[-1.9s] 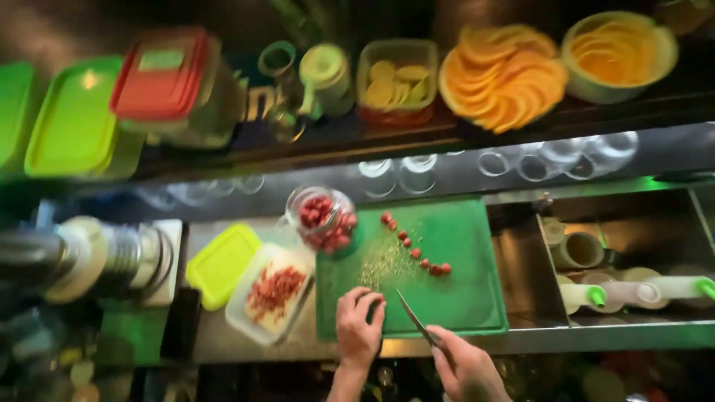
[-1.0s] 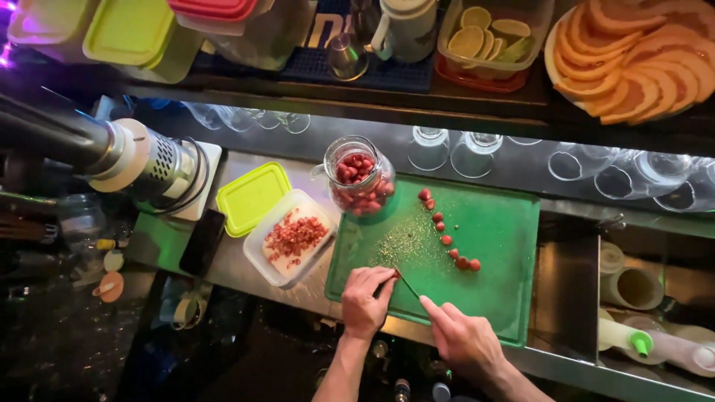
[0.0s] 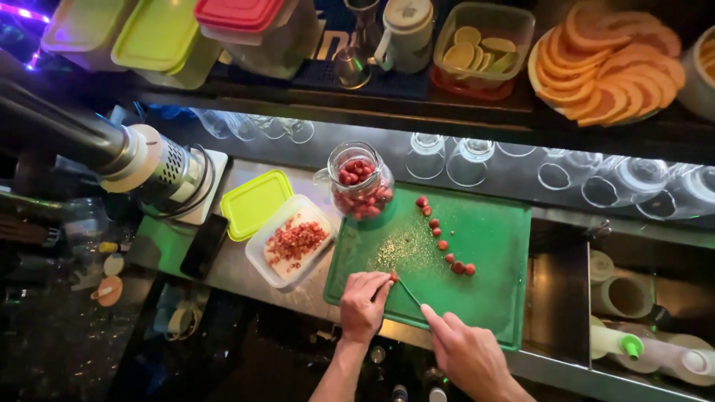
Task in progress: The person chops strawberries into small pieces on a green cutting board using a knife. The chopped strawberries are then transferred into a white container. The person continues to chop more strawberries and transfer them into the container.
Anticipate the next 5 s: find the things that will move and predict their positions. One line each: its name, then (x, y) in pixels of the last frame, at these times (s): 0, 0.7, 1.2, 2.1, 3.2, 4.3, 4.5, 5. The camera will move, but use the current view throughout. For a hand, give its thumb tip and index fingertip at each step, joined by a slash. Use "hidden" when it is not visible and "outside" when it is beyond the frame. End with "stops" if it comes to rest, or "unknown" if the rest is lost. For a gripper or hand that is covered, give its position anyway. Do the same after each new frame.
small kitchen knife: (419, 304) (410, 298) (410, 311) (434, 311) (420, 285) (418, 291) (416, 290) (436, 296)
left hand: (391, 282)/(390, 275) (389, 284)/(387, 277) (384, 280)/(385, 272) (368, 276)/(356, 263) (392, 283)/(389, 278) (392, 283)/(385, 282) (391, 282)/(386, 281) (396, 277)/(386, 270)
right hand: (432, 334)/(423, 306) (424, 320)/(413, 298) (425, 331)/(415, 314) (449, 331)/(439, 313) (451, 299)/(422, 283) (448, 311)/(419, 287) (443, 309)/(418, 284) (448, 324)/(442, 295)

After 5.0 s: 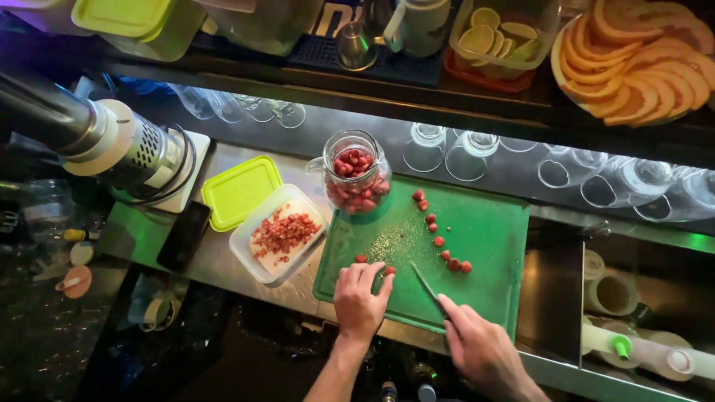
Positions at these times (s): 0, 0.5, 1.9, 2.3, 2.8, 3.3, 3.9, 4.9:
small kitchen knife: (433, 296) (414, 290) (405, 288) (407, 292) (405, 287) (410, 281) (314, 239) (423, 280)
red strawberry: (389, 271) (392, 265) (391, 266) (391, 267) (390, 266) (389, 262) (288, 223) hidden
strawberry piece: (361, 259) (361, 259) (361, 259) (361, 259) (361, 259) (361, 259) hidden (378, 273)
left hand: (391, 275)/(382, 267) (394, 269)/(389, 260) (389, 270)/(387, 265) (386, 274)/(382, 265) (385, 273)/(383, 266) (342, 272)/(342, 261) (333, 281)/(336, 298) (369, 278)/(378, 266)
right hand: (445, 325)/(439, 295) (423, 319)/(418, 291) (413, 316)/(408, 287) (418, 322)/(412, 293) (417, 307)/(407, 284) (425, 305)/(417, 284) (327, 246)/(323, 242) (444, 300)/(429, 279)

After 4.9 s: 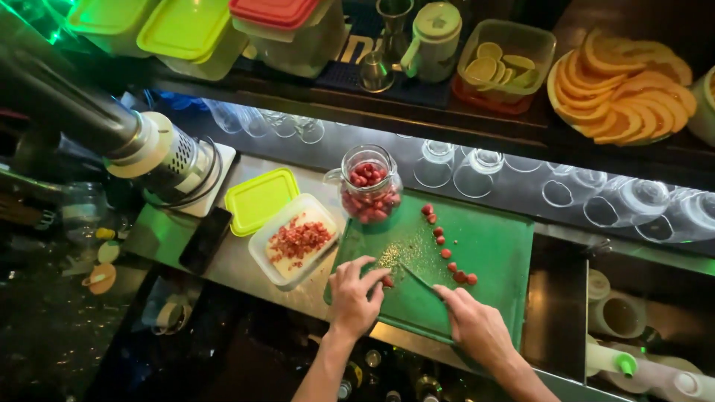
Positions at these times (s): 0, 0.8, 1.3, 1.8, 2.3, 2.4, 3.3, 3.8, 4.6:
small kitchen knife: (430, 288) (420, 296) (419, 299) (418, 299) (418, 296) (415, 296) (406, 294) (403, 295) (411, 281)
strawberry piece: (388, 280) (386, 280) (386, 279) (385, 279) (389, 277) (390, 276) (388, 275) (389, 274) (394, 264)
left hand: (379, 284)/(388, 272) (384, 281)/(381, 277) (384, 283)/(381, 280) (383, 282)/(379, 282) (393, 280)/(383, 270) (392, 282)/(385, 269) (388, 281)/(384, 274) (386, 281)/(382, 276) (350, 278)/(352, 266)
right hand: (450, 308)/(436, 287) (447, 321)/(427, 296) (449, 321)/(428, 296) (449, 324)/(425, 299) (431, 330)/(425, 299) (426, 327)/(420, 298) (415, 321)/(409, 291) (414, 323)/(407, 294) (427, 305)/(416, 283)

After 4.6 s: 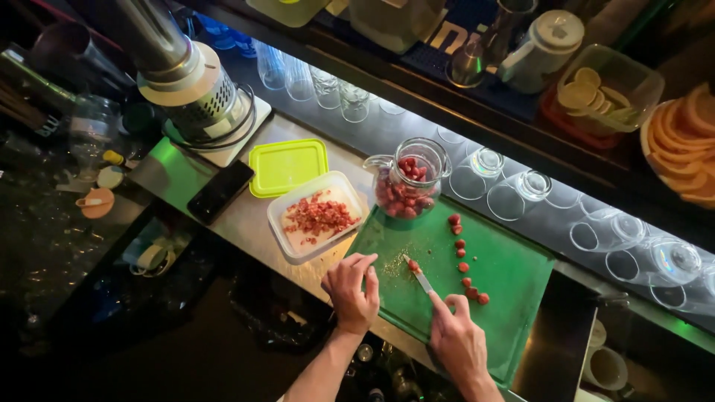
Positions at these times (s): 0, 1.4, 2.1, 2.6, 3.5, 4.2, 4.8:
small kitchen knife: (427, 287) (446, 307) (421, 303) (419, 304) (420, 306) (441, 318) (419, 309)
left hand: (371, 269)/(376, 258) (391, 283)/(400, 274) (397, 288)/(400, 280) (397, 288)/(395, 281) (396, 289)/(392, 286) (402, 282)/(397, 268) (401, 283)/(398, 269)
right hand: (437, 314)/(432, 289) (460, 328)/(451, 309) (438, 336)/(426, 303) (436, 334)/(425, 304) (437, 334)/(426, 306) (453, 352)/(447, 324) (425, 334)/(422, 306)

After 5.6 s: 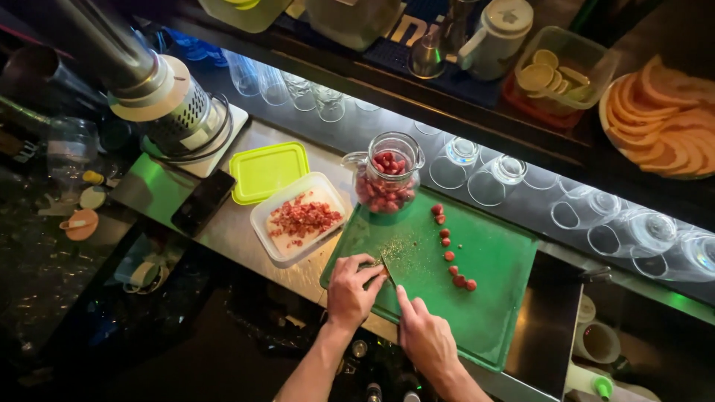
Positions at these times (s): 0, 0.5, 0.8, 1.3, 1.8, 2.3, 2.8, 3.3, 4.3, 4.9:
small kitchen knife: (395, 286) (395, 289) (396, 293) (394, 293) (408, 290) (401, 284) (339, 233) (404, 310) (388, 303) (453, 355)
left hand: (384, 274)/(380, 264) (383, 274)/(382, 267) (381, 275)/(381, 268) (379, 274)/(378, 271) (374, 274)/(374, 264) (345, 269)/(348, 257) (327, 277)/(331, 268) (331, 277)/(338, 267) (316, 328)/(317, 310) (435, 253)/(454, 244)
right hand: (403, 319)/(400, 286) (402, 322)/(400, 290) (405, 325)/(401, 294) (404, 327)/(400, 296) (413, 310)/(410, 288) (418, 310)/(409, 287) (351, 243)/(347, 236) (419, 325)/(417, 317) (402, 316)/(399, 328) (463, 389)/(458, 382)

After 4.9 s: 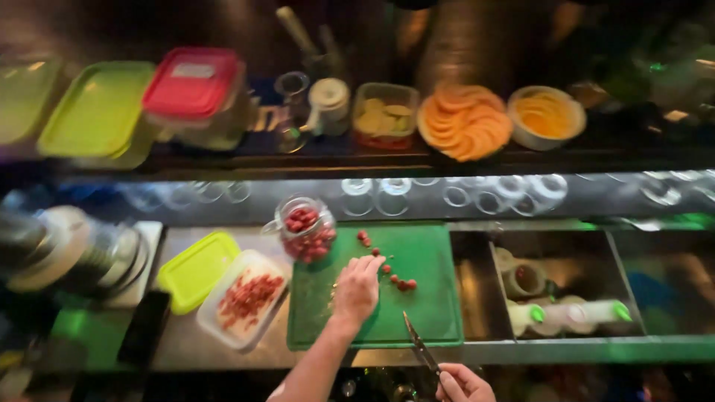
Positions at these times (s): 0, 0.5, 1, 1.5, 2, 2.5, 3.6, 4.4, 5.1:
small kitchen knife: (423, 351) (421, 377) (364, 344) (355, 336) (365, 346) (392, 347) (368, 314) stops
red strawberry: (387, 269) (349, 297) (331, 317) (336, 315) (335, 314) (337, 326) (340, 314) stops
left hand: (371, 275)/(382, 261) (350, 303)/(356, 293) (329, 322)/(332, 313) (333, 320)/(333, 313) (335, 322)/(329, 313) (334, 328)/(336, 315) (343, 319)/(340, 313) stops
right hand: (442, 375)/(437, 370) outside/(428, 396) (373, 363)/(369, 345) (369, 360)/(360, 334) (382, 364)/(371, 347) (411, 361)/(398, 347) (388, 314)/(373, 313) (399, 316)/(373, 314) (390, 317)/(369, 316)

